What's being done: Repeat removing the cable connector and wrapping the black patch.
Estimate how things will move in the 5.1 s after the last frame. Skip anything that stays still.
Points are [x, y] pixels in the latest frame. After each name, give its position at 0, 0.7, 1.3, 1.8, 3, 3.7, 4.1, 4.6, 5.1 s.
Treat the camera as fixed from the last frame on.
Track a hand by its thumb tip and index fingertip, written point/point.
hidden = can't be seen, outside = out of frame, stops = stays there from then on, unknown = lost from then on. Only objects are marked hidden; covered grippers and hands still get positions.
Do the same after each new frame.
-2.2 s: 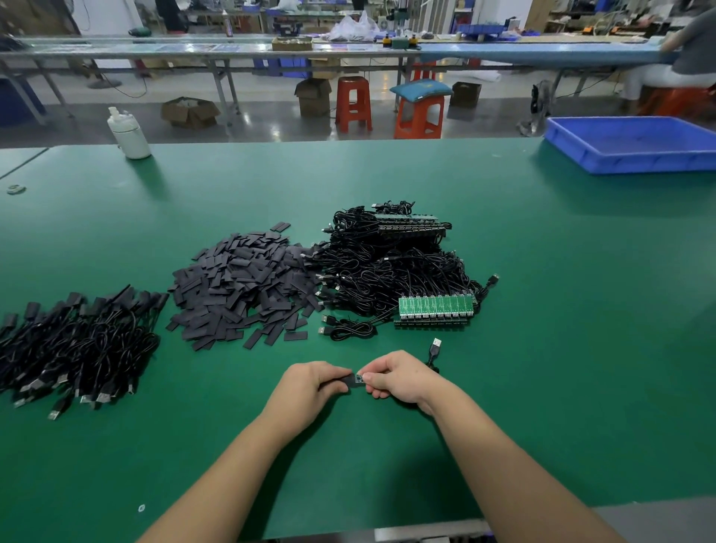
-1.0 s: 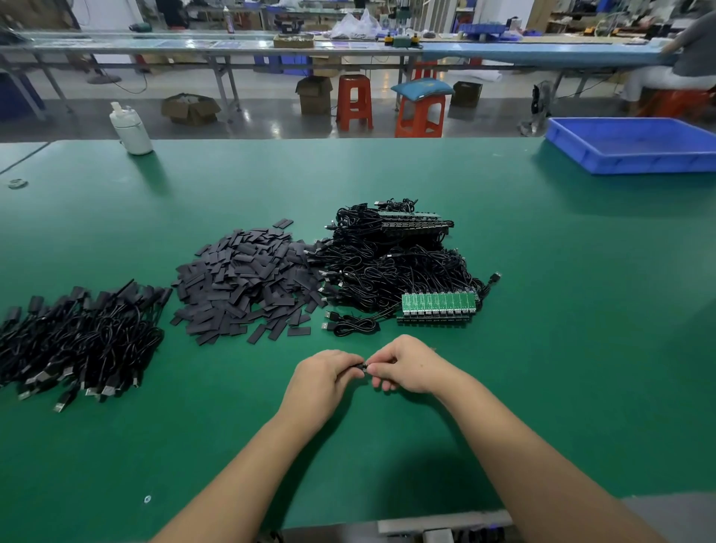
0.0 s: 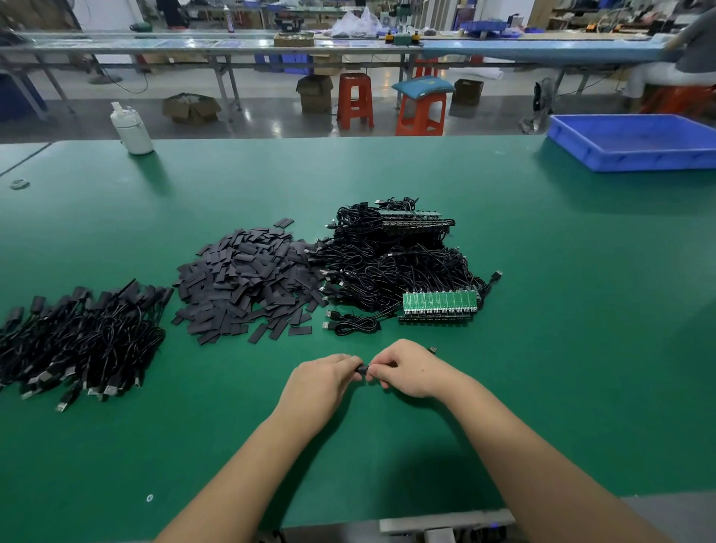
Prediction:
black USB cable with circuit board: [368, 371] [426, 354] [374, 352] [356, 374] hidden hidden hidden hidden hidden
black sleeve patch: [361, 368] [363, 377] [354, 290] [352, 297] hidden hidden hidden hidden hidden
green circuit board strip with cables: [440, 301] [440, 301] [440, 301] [440, 301] [440, 301] [452, 288] [435, 198] [488, 184] [454, 281]
left hand: [362, 370]/[364, 363] [354, 380]/[364, 368] [368, 358]/[375, 349] [359, 377]/[359, 371] [341, 314]/[345, 300] [423, 287]/[420, 276] [400, 199]/[393, 212] [438, 176]/[441, 189] [413, 276]/[419, 287]
right hand: [369, 366]/[368, 383] [370, 374]/[382, 396] [356, 311]/[344, 316] [353, 315]/[335, 323] [402, 361]/[406, 349] [401, 359]/[404, 346] [402, 358]/[405, 345] [437, 335]/[424, 328] [492, 227]/[457, 254]

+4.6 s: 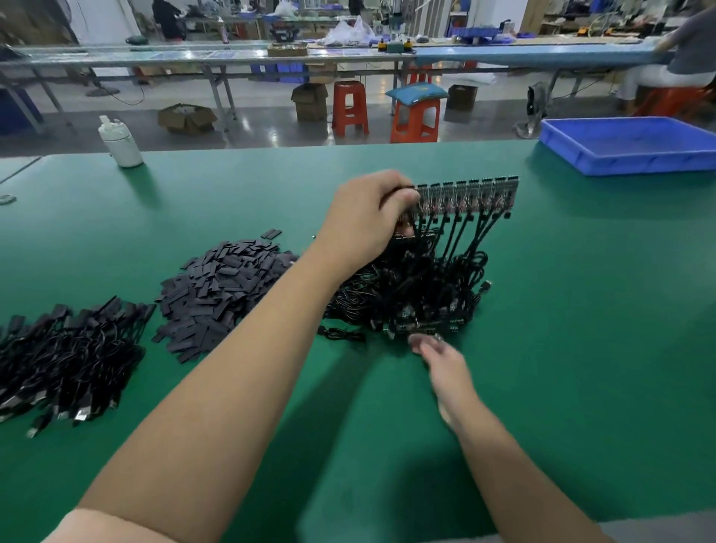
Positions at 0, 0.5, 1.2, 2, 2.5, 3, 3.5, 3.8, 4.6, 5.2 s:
green circuit board strip with cables: [461, 198] [435, 296] [423, 305] [411, 311] [458, 290] [442, 290] stops
black USB cable with circuit board: hidden hidden hidden hidden [347, 335] [377, 404] [376, 437] [378, 440] [386, 437] [388, 436]
black sleeve patch: [283, 347] [283, 347] [283, 347] [283, 347] [286, 352] [289, 358] [293, 363] [301, 369] [307, 380] [309, 380]
left hand: [411, 189]/[415, 203] [394, 291]/[400, 302] [399, 294]/[394, 311] [393, 297]/[391, 317] [366, 284]/[356, 288] [300, 327]/[297, 328] [295, 369]/[295, 356] [299, 372]/[292, 370] [302, 385]/[306, 373] [305, 387]/[308, 376]
right hand: [423, 350]/[410, 343] [471, 240]/[438, 268] [395, 280]/[405, 289] [393, 285]/[400, 298] [379, 263]/[377, 263] [327, 338]/[321, 351] [336, 366]/[329, 381] [339, 367]/[333, 384] [337, 373]/[332, 392] [334, 379]/[330, 397]

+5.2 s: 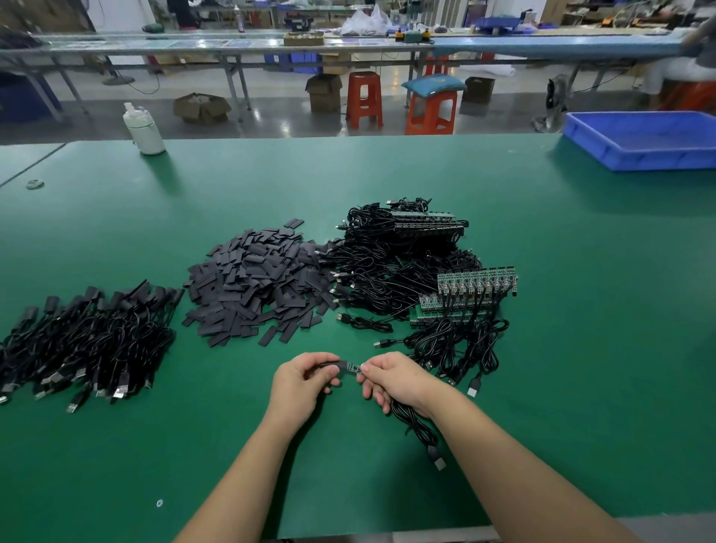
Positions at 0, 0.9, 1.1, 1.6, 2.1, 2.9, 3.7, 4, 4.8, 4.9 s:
black USB cable with circuit board: [416, 424] [416, 427] [415, 427] [417, 427] [419, 427] [415, 425] [403, 419] [322, 380] [151, 371] [151, 371]
black sleeve patch: [339, 366] [340, 372] [346, 375] [350, 374] [347, 373] [350, 373] [347, 344] [278, 320] hidden hidden
left hand: [334, 373]/[337, 362] [337, 380]/[343, 369] [346, 380]/[351, 368] [351, 377]/[357, 367] [347, 375]/[351, 367] [350, 370]/[355, 364] [352, 360]/[356, 362] [281, 337]/[285, 338] [252, 288]/[259, 272] [318, 295]/[331, 284]
right hand: [362, 367]/[358, 384] [362, 366]/[359, 384] [361, 367]/[357, 384] [358, 369]/[348, 382] [357, 372]/[353, 389] [361, 375]/[351, 381] [357, 362]/[345, 377] [371, 348]/[356, 358] [402, 304]/[390, 290] [431, 276]/[426, 248]

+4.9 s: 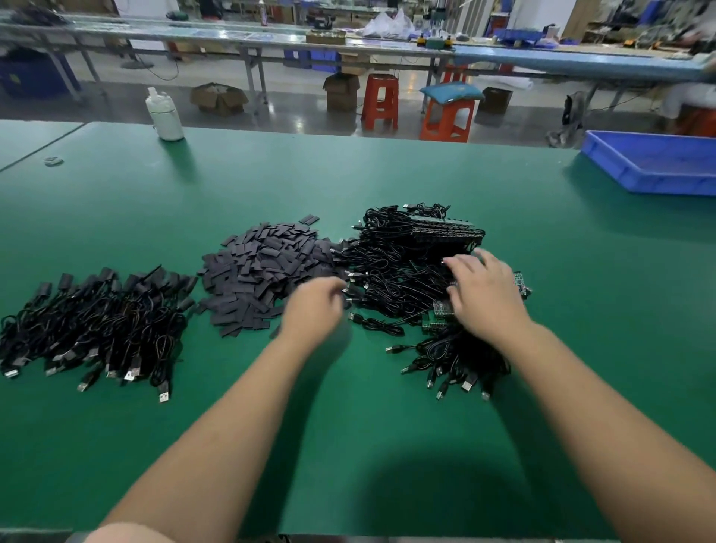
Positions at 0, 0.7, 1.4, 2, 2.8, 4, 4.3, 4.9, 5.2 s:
green circuit board strip with cables: [517, 283] [491, 299] [471, 300] [475, 289] [469, 288] stops
black USB cable with circuit board: hidden hidden [400, 313] [369, 309] [410, 410] [414, 442] [415, 442] stops
black sleeve patch: [280, 330] [280, 330] [280, 330] [280, 330] [280, 330] [353, 378] [347, 374] [334, 370] [334, 374]
left hand: [334, 293]/[347, 283] [453, 290]/[452, 312] [393, 259]/[388, 281] [348, 242]/[356, 247] [351, 328]/[347, 339] [343, 384]/[349, 373] [341, 384]/[347, 369] [334, 377]/[339, 368] [334, 382]/[338, 368]
right hand: [449, 283]/[446, 254] [453, 275]/[451, 285] [434, 287]/[431, 264] [429, 299]/[408, 293] [357, 347]/[353, 365] [362, 370]/[358, 385] [364, 370]/[363, 386] [363, 374]/[363, 390] [359, 377]/[362, 396]

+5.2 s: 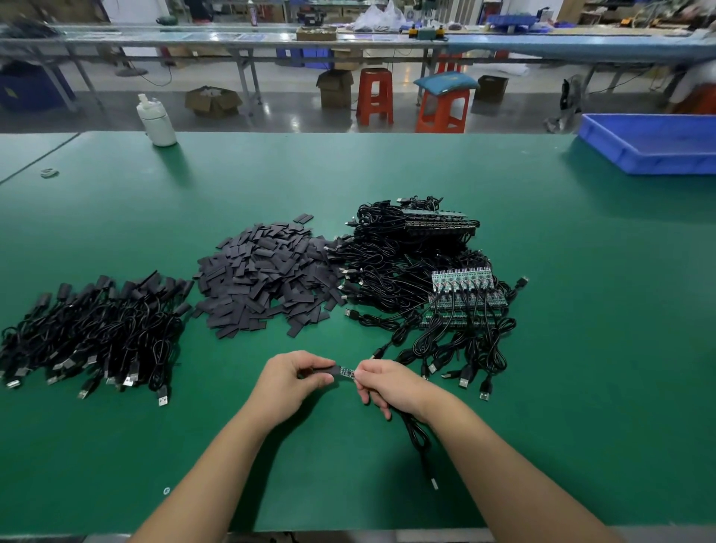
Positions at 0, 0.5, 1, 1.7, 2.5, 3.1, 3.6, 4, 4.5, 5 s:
black USB cable with circuit board: [417, 434] [421, 434] [421, 435] [409, 438] [406, 438] [399, 437] [399, 438] [388, 425] [373, 404] hidden
black sleeve patch: [329, 371] [326, 375] [328, 379] [337, 376] [345, 374] [346, 371] [350, 374] [343, 347] [364, 320] hidden
left hand: [330, 378]/[334, 365] [328, 379]/[333, 368] [325, 383]/[333, 375] [339, 382]/[346, 376] [346, 376]/[351, 370] [347, 370]/[353, 363] [340, 376]/[348, 374] [346, 355]/[339, 336] [376, 374]/[369, 363] [225, 311]/[225, 307]
right hand: [356, 373]/[359, 392] [353, 380]/[359, 394] [352, 379]/[359, 396] [351, 384]/[348, 393] [354, 373]/[348, 388] [356, 375]/[350, 391] [355, 376]/[351, 394] [356, 363]/[349, 379] [365, 339]/[351, 346] [345, 377]/[336, 380]

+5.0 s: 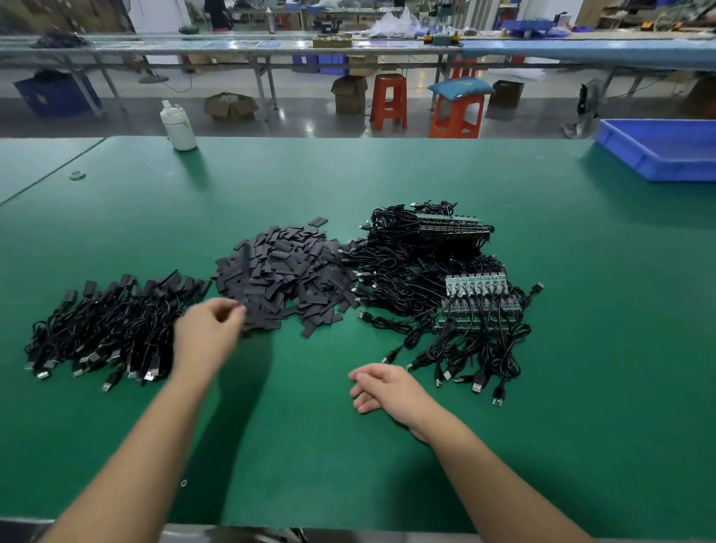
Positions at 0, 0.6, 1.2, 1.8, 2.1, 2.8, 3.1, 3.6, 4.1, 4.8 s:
green circuit board strip with cables: [475, 284] [475, 284] [475, 284] [462, 285] [458, 287] [474, 285] [471, 290] [469, 286] [461, 307] [475, 287]
black USB cable with circuit board: hidden hidden hidden hidden hidden hidden hidden [386, 304] [416, 330] [385, 351]
left hand: [242, 310]/[242, 307] [208, 315]/[192, 293] [155, 330]/[157, 298] [360, 306]/[369, 282] [426, 299]/[416, 278] [452, 275]/[448, 292] [441, 272]/[440, 291] [387, 247]/[394, 248] [419, 274]/[423, 283] [388, 287]/[376, 291]
right hand: [357, 378]/[349, 382] [358, 382]/[346, 384] [358, 388]/[346, 389] [459, 282]/[461, 254] [448, 279]/[447, 281] [462, 269]/[456, 278] [457, 273]/[452, 280] [438, 289]/[454, 288] [439, 311]/[432, 315] [383, 294]/[378, 289]

